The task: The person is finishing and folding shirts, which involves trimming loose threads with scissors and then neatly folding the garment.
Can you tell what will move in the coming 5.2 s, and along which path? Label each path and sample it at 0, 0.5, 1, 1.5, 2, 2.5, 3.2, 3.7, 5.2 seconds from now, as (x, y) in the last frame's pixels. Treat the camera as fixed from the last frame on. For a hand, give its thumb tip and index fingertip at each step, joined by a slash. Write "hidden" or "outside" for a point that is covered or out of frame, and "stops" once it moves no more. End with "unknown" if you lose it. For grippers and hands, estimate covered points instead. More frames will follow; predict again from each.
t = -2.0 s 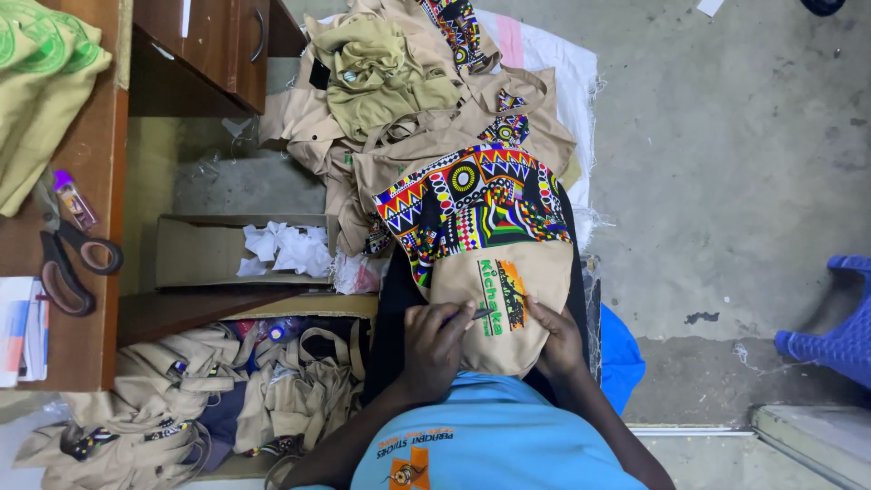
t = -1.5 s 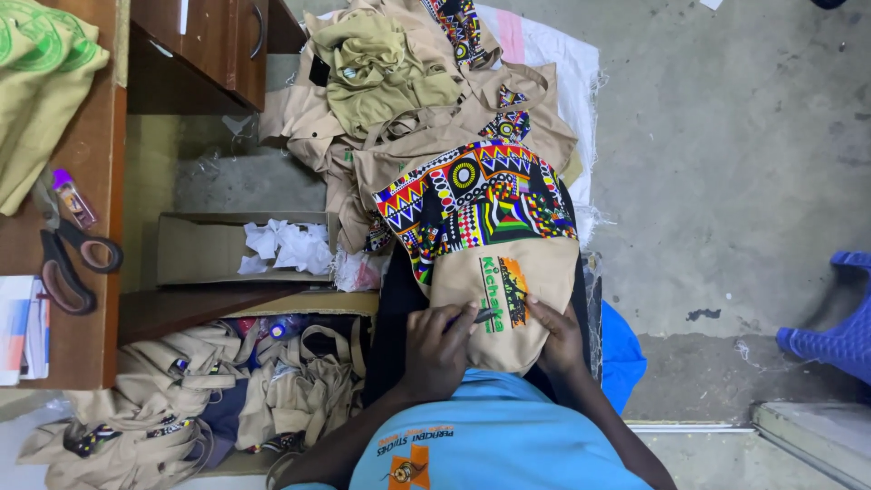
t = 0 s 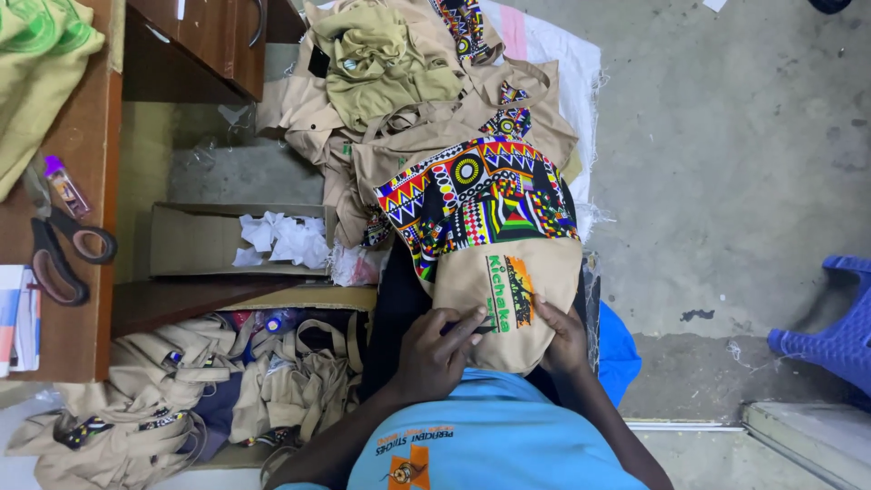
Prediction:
left hand: (475, 335)/(482, 308) (479, 328)/(489, 309) (476, 327)/(487, 302) (476, 329)/(487, 305) (476, 319)/(491, 301) (488, 338)/(499, 314) (484, 336)/(498, 313) (478, 330)/(489, 310) (487, 326)/(498, 315)
right hand: (540, 305)/(535, 291) (554, 307)/(551, 293) (545, 301)/(541, 282) (558, 306)/(556, 292) (558, 312)/(555, 298) (557, 310)/(556, 294) (553, 308)/(556, 285) (534, 307)/(540, 271) (536, 307)/(535, 275)

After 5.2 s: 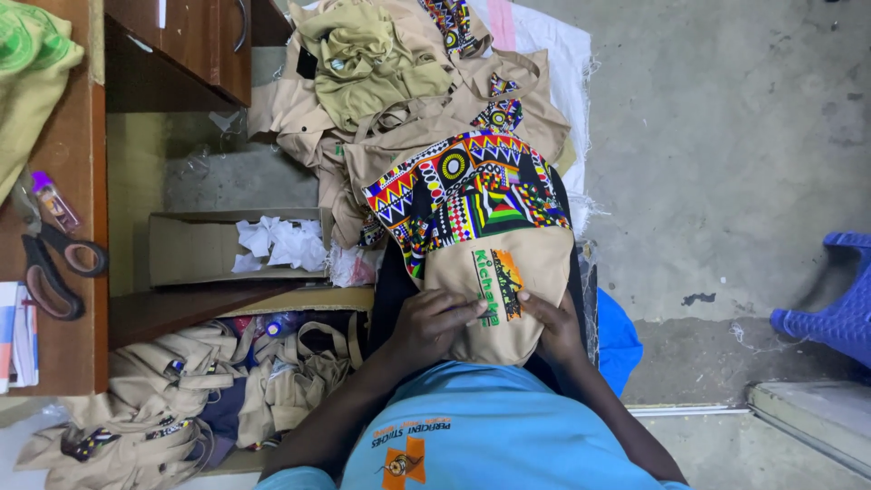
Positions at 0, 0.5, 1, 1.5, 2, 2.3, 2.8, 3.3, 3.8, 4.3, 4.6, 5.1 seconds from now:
beige tote bag with colourful patterned band: (483, 245) (486, 245) (482, 245) (477, 250) (464, 251) (461, 253) (465, 245) (471, 230) (461, 235) (466, 245) (468, 249) (466, 253)
small purple thread snips: (472, 306) (476, 309) (470, 311) (471, 308) (471, 308) (468, 306) hidden hidden hidden (460, 284) (465, 296) (464, 300)
left hand: (478, 318)/(489, 306) (478, 317)/(488, 303) (483, 326)/(494, 311) (478, 327)/(492, 316) (476, 332)/(494, 322) (473, 329)/(492, 321) (490, 399)/(506, 388) (472, 266)/(489, 252) (481, 308)/(494, 295) (457, 295)/(454, 260) (458, 302)/(458, 278) (455, 306)/(463, 284)
right hand: (527, 297)/(527, 265) (517, 293)/(515, 262) (509, 292)/(511, 284) (510, 294)/(509, 281) (500, 299)/(495, 269) (497, 297)/(489, 263) (519, 281)/(509, 264) (562, 242)/(520, 248) (551, 249)/(511, 279) (550, 252)/(521, 245) (550, 260)/(529, 251) (544, 265)/(516, 255)

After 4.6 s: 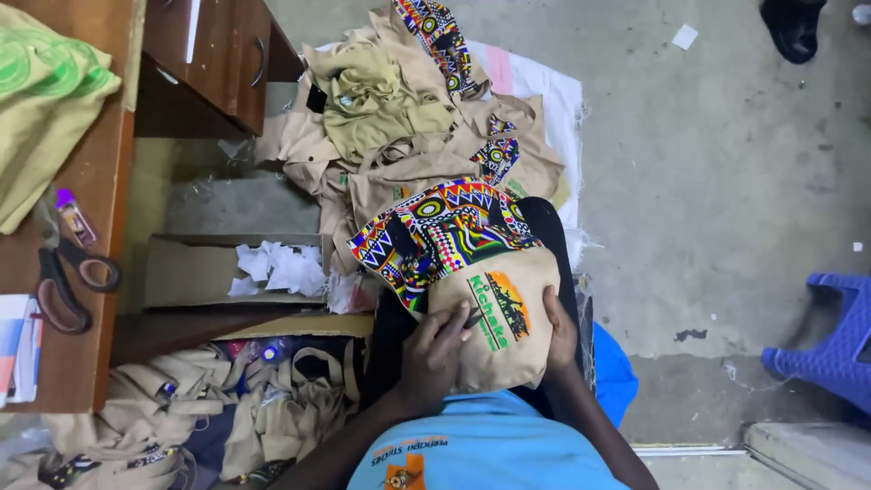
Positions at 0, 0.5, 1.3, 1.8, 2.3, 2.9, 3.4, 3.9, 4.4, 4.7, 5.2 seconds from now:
small purple thread snips: (470, 323) (468, 326) (481, 337) (479, 339) (477, 335) (476, 336) (476, 334) (473, 335) (471, 337) (473, 331) (468, 329)
left hand: (462, 328)/(464, 305) (460, 332)/(469, 311) (474, 345)/(481, 315) (479, 346)/(487, 314) (485, 340)/(490, 314) (474, 343)/(483, 316) (479, 342)/(485, 311) (477, 342)/(482, 309) (472, 344)/(480, 320) stops
right hand: (550, 289)/(529, 281) (545, 294)/(517, 285) (527, 317)/(515, 288) (527, 314)/(522, 295) (527, 320)/(520, 302) (524, 323)/(516, 302) (522, 321)/(513, 302) (520, 328)/(517, 301) (520, 329)/(517, 303) (518, 330)/(514, 302) (514, 332)/(507, 303)

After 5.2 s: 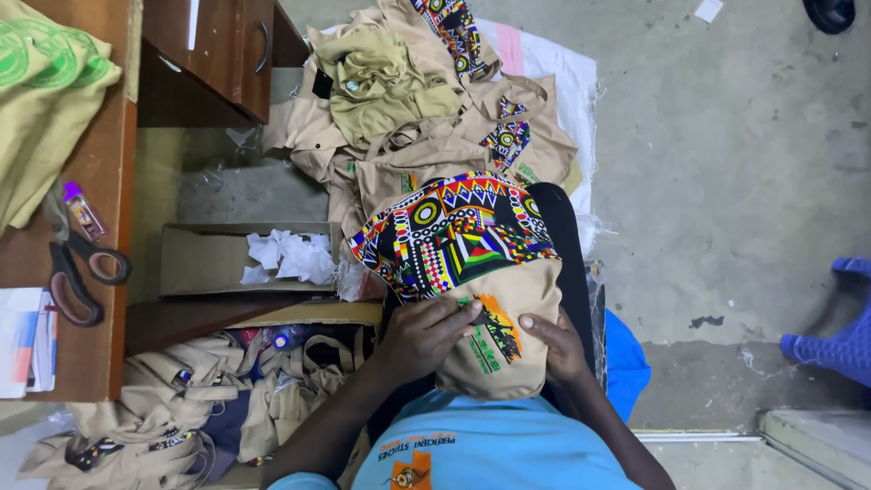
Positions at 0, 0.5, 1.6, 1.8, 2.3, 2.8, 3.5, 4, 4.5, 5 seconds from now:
small purple thread snips: (475, 318) (476, 320) (478, 322) (480, 321) (485, 337) (487, 335) (487, 330) stops
left hand: (475, 328)/(483, 304) (479, 326)/(487, 308) (477, 327)/(489, 306) (481, 330)/(489, 303) (488, 347)/(492, 316) (489, 344)/(496, 314) (486, 343)/(494, 311) (486, 342)/(489, 311) stops
right hand: (523, 322)/(516, 292) (523, 323)/(516, 296) (520, 321)/(515, 299) (520, 318)/(515, 298) (523, 302)/(521, 305) (522, 302)/(520, 306) (524, 302)/(522, 304) (533, 311)/(531, 310) (540, 312)/(537, 310) (536, 312)/(531, 305)

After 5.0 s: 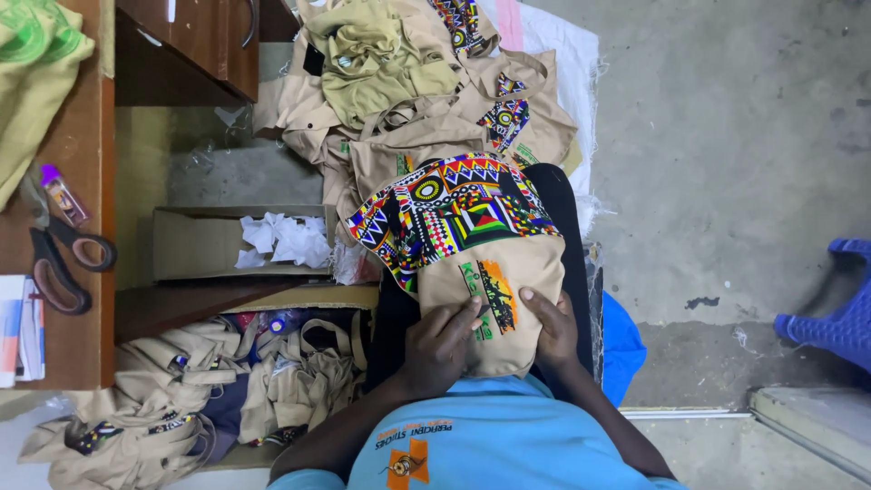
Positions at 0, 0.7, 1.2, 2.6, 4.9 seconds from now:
small purple thread snips: (479, 310) (488, 324) (489, 325) (489, 324) outside
left hand: (481, 318)/(484, 293) (492, 333)/(497, 307) (492, 337)/(496, 308) (498, 329)/(500, 306) (356, 283)/(368, 261)
right hand: (534, 294)/(529, 286) (545, 283)/(537, 291) (541, 277)/(534, 285) (538, 282)/(532, 288) (462, 346)/(482, 327)

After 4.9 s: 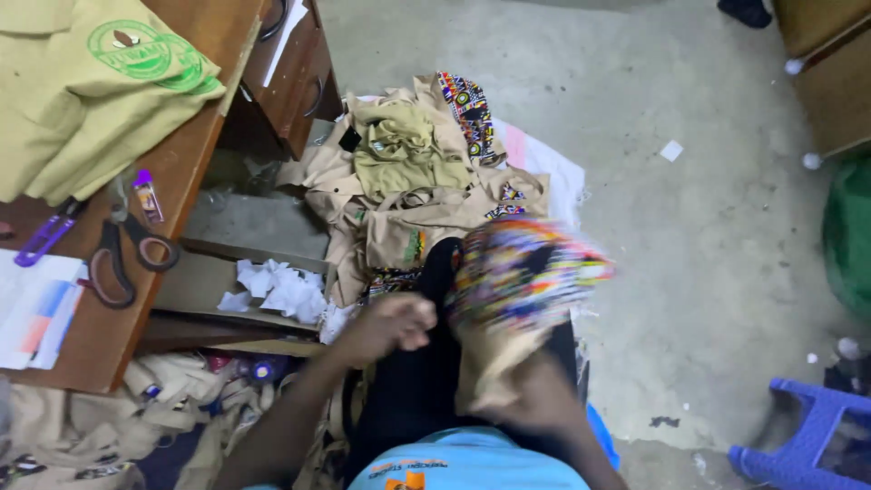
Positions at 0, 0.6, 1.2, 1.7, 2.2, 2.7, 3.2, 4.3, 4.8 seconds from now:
beige tote bag with colourful patterned band: (514, 306) (483, 328) (560, 299) (530, 306) (516, 303) (509, 282) (509, 289) (611, 320) hidden
beige tote bag with colourful patterned band: (415, 231) (415, 231) (415, 231) (415, 231) (415, 231) (415, 231) (414, 216) (470, 321) (475, 294)
beige tote bag with colourful patterned band: hidden hidden hidden hidden hidden hidden hidden (463, 214) (446, 198)
left hand: (414, 321)/(422, 305) (459, 340)/(467, 336) (492, 264)/(480, 230) (465, 351)/(449, 324) (403, 277)/(411, 266) (454, 242)/(462, 223) (404, 194)/(405, 181) (529, 376)/(520, 360) (427, 204)/(423, 180)
right hand: (489, 402)/(508, 387) (434, 434)/(430, 398) (586, 339)/(581, 327) (631, 286)/(647, 257) (510, 332)/(498, 302) (449, 341)/(456, 298) (450, 342)/(456, 298) (496, 279)/(485, 250) (452, 252)/(458, 231)

